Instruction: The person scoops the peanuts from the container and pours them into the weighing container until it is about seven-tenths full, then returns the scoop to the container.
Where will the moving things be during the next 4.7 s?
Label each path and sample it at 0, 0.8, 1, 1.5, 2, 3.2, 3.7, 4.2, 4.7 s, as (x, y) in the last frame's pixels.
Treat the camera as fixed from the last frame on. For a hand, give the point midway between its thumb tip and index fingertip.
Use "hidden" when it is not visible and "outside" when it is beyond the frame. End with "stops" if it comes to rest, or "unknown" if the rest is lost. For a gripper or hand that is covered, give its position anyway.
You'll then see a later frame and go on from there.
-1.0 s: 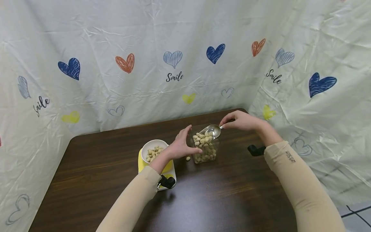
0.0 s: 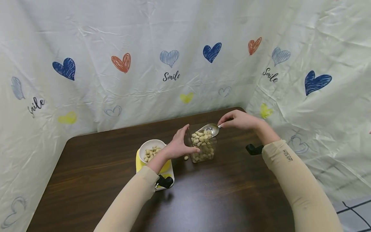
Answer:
metal scoop: (210, 131) (212, 128) (210, 125) (195, 126) (175, 132) (167, 135) (170, 132) (186, 124) (203, 122)
scoopful of peanuts: (201, 137) (202, 132) (200, 128) (186, 130) (167, 137) (155, 149) (153, 153) stops
left hand: (199, 136) (194, 134) (186, 132) (155, 136) (151, 151) stops
right hand: (225, 126) (228, 124) (226, 122) (211, 122) (192, 128) (183, 127) (187, 125) (205, 117) (222, 116)

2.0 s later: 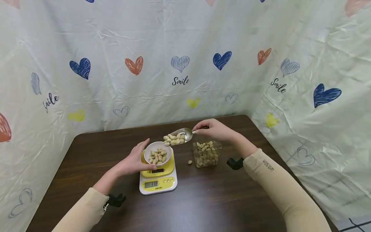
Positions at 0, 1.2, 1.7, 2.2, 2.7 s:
metal scoop: (183, 135) (174, 138) (178, 135) (194, 127) (211, 127)
scoopful of peanuts: (173, 139) (161, 151) (159, 154) stops
right hand: (199, 132) (190, 131) (194, 129) (212, 122) (229, 122)

